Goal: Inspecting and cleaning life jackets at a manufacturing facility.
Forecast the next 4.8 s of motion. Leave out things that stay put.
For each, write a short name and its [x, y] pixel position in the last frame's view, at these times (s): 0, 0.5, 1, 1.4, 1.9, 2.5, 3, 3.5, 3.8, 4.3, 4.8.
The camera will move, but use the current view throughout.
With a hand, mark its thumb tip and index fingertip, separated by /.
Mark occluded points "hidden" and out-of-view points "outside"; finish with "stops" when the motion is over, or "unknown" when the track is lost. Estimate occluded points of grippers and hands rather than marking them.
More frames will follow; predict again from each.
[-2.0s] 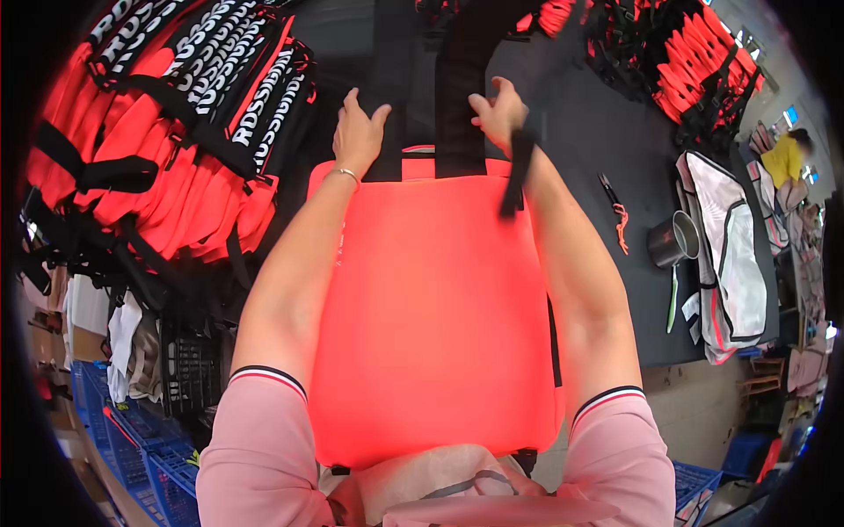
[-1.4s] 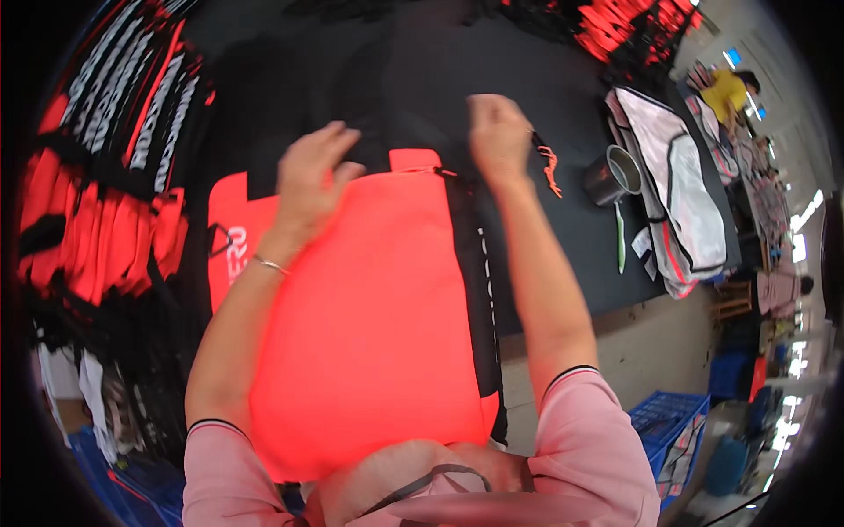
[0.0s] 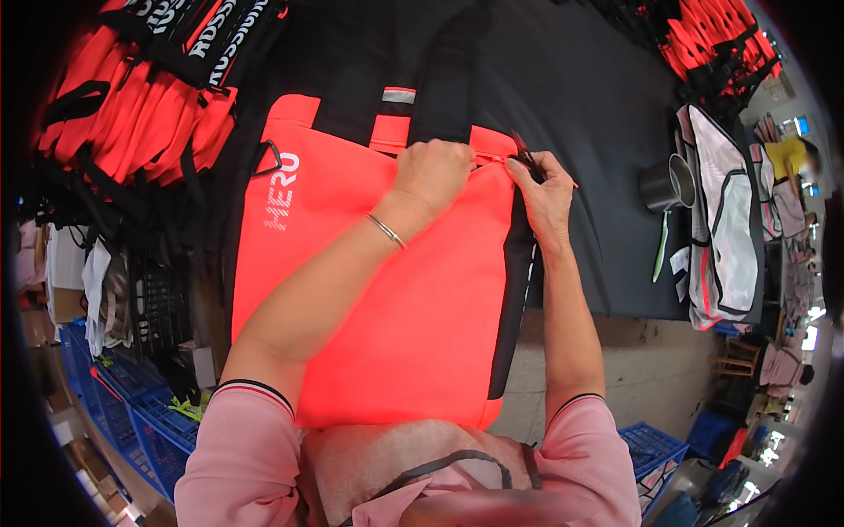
black thread snips with orange cord: [527, 159] [520, 148] [473, 157] [473, 156] [486, 108] [480, 117] [475, 117] [464, 117] [438, 149] [425, 157] [511, 102]
left hand: [467, 164]/[462, 158] [433, 162]/[428, 162] [439, 162]/[432, 160] [443, 163]/[435, 161] [434, 169]/[427, 159] [401, 169]/[392, 158] [400, 156]/[390, 158] [394, 162]/[391, 150] [396, 160]/[397, 154] [397, 160]/[394, 156] [427, 196]/[422, 194]
right hand: [510, 162]/[517, 163] [504, 157]/[517, 127] [476, 159]/[485, 143] [476, 158]/[488, 148] [452, 123]/[494, 98] [454, 123]/[486, 116] [453, 124]/[482, 118] [447, 124]/[473, 104] [427, 156]/[452, 149] [421, 161]/[439, 152] [477, 96]/[508, 100]

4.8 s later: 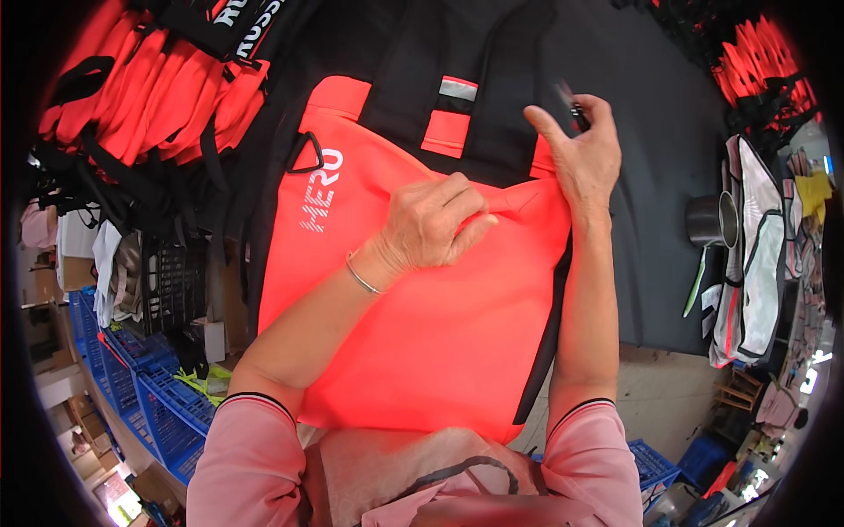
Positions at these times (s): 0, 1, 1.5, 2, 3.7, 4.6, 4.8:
neon red HERO backpack with black straps: [417, 277] [423, 271] [425, 270] [425, 269] [400, 272] [393, 268] [402, 263]
black thread snips with orange cord: [575, 111] [519, 130] [500, 137] [524, 139] [458, 114] [401, 126] [526, 73]
left hand: [478, 205]/[473, 202] [466, 136]/[465, 144] [471, 139]/[464, 146] [459, 130]/[461, 130] [368, 128]/[368, 123] [363, 128]/[358, 126] [416, 237]/[399, 230]
right hand: [544, 101]/[574, 109] [513, 139]/[528, 124] [507, 143]/[518, 135] [524, 145]/[538, 137] [441, 114]/[456, 101] [405, 125]/[420, 116] [491, 65]/[498, 76]

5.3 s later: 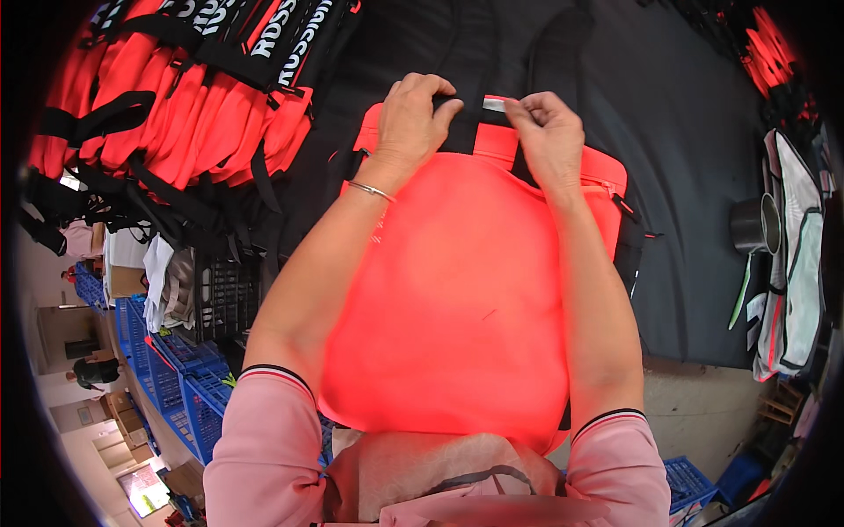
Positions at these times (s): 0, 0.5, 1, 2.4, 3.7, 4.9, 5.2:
neon red HERO backpack with black straps: [462, 283] [452, 296] [449, 297] [452, 312] [458, 325] [461, 290] [465, 291]
black thread snips with orange cord: [530, 112] [520, 118] [493, 139] [522, 145] [609, 262] [537, 341] [540, 350]
left hand: [453, 107]/[447, 91] [399, 211]/[393, 196] [393, 175]/[351, 146] [413, 209]/[410, 173] [516, 300]/[535, 233] [492, 336]/[507, 325] [491, 338]/[507, 326]
right hand: [505, 105]/[518, 112] [499, 111]/[508, 122] [495, 139]/[497, 133] [505, 145]/[512, 169] [566, 256]/[580, 234] [526, 347]/[546, 340] [530, 350]/[547, 345]

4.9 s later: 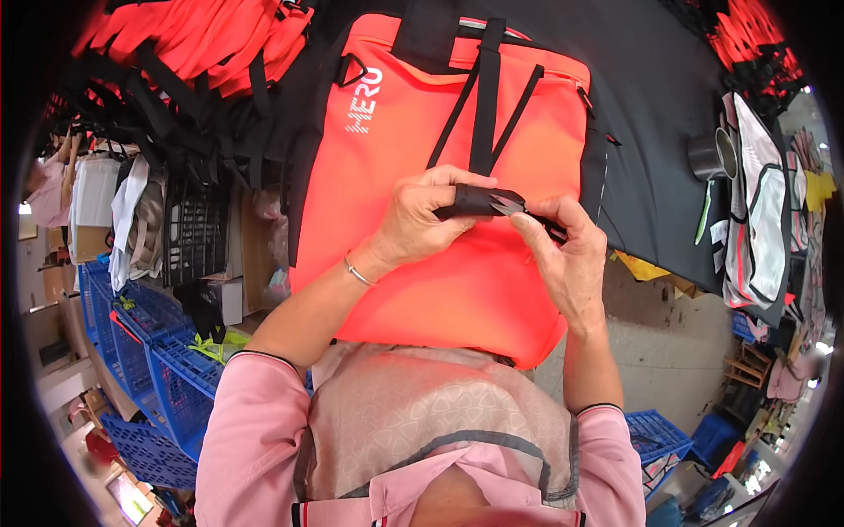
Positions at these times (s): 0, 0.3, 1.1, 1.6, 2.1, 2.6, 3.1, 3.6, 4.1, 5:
neon red HERO backpack with black straps: [446, 178] [448, 180] [440, 207] [442, 202] [437, 201] [439, 199] [437, 199] [433, 199] [438, 197] [442, 201]
black thread snips with orange cord: [525, 215] [529, 224] [548, 257] [517, 284] [522, 238] [507, 273] [519, 268] [501, 291] [525, 280] [514, 331]
left hand: [479, 219]/[495, 200] [477, 222]/[494, 203] [433, 289]/[417, 267] [462, 265]/[456, 241] [475, 321]/[474, 289] [479, 321]/[478, 293] [475, 320]/[479, 286] [468, 316]/[478, 287] [459, 286]/[480, 284] [461, 281]/[478, 275]
right hand: [516, 219]/[533, 215] [520, 223]/[534, 222] [518, 256]/[522, 259] [481, 283]/[496, 276] [491, 228]/[494, 248] [481, 264]/[499, 260] [495, 276]/[498, 254] [497, 298]/[514, 284] [514, 284]/[525, 275] [480, 342]/[514, 296]

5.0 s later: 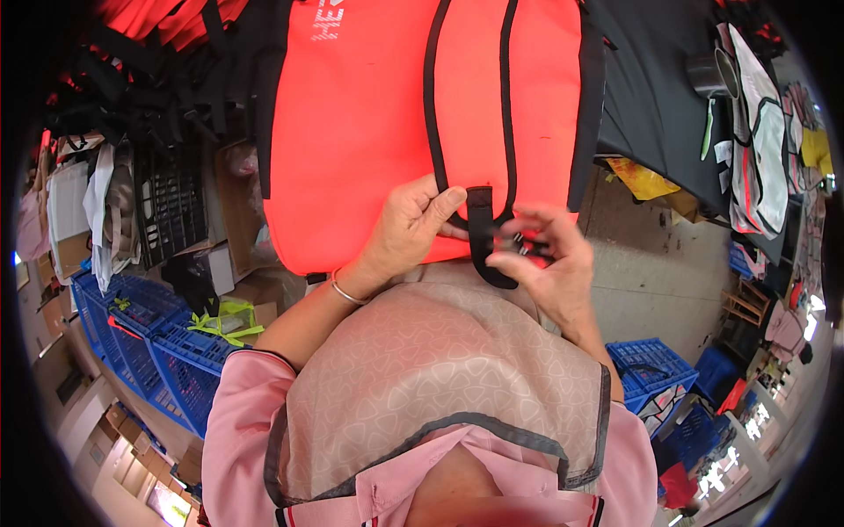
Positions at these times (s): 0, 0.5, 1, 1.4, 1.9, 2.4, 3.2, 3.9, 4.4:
black thread snips with orange cord: [525, 245] [505, 139] [532, 263] [530, 271] [475, 89] [597, 240] [548, 167] [559, 187] [561, 150]
left hand: [460, 191]/[478, 185] [465, 227]/[467, 197] [453, 171]/[489, 189] [431, 151]/[469, 169] [439, 159]/[472, 176] [477, 209]/[484, 195] [487, 240]/[486, 229] [496, 236]/[494, 223] [491, 215]/[497, 198]
right hand: [488, 261]/[520, 206] [476, 142]/[498, 103] [488, 280]/[516, 223] [525, 275]/[512, 254] [482, 94]/[472, 77] [587, 249]/[577, 239] [521, 163]/[539, 157] [536, 175]/[540, 176] [528, 144]/[531, 133]

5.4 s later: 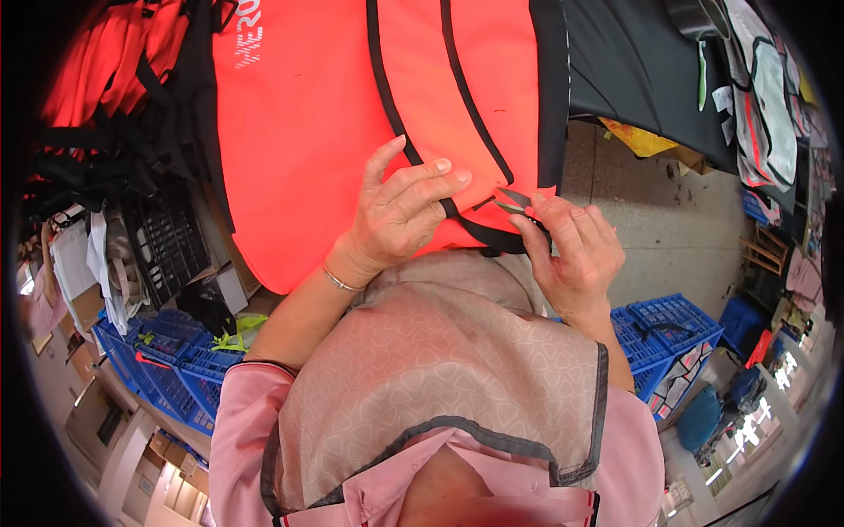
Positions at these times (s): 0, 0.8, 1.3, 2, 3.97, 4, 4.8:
black thread snips with orange cord: [526, 208] [522, 195] [526, 186] [538, 181] [539, 204] [539, 202] [534, 176]
left hand: [440, 198]/[446, 196] [441, 191]/[441, 192] [455, 196]/[462, 178] [466, 202]/[459, 188] [459, 200]/[446, 207] [458, 200]/[446, 207] [478, 193]/[473, 180]
right hand: [522, 219]/[539, 199] [518, 202]/[529, 189] [517, 195]/[533, 180] [528, 185]/[543, 173] [529, 208]/[550, 208] [528, 208]/[550, 210] [523, 184]/[545, 174]

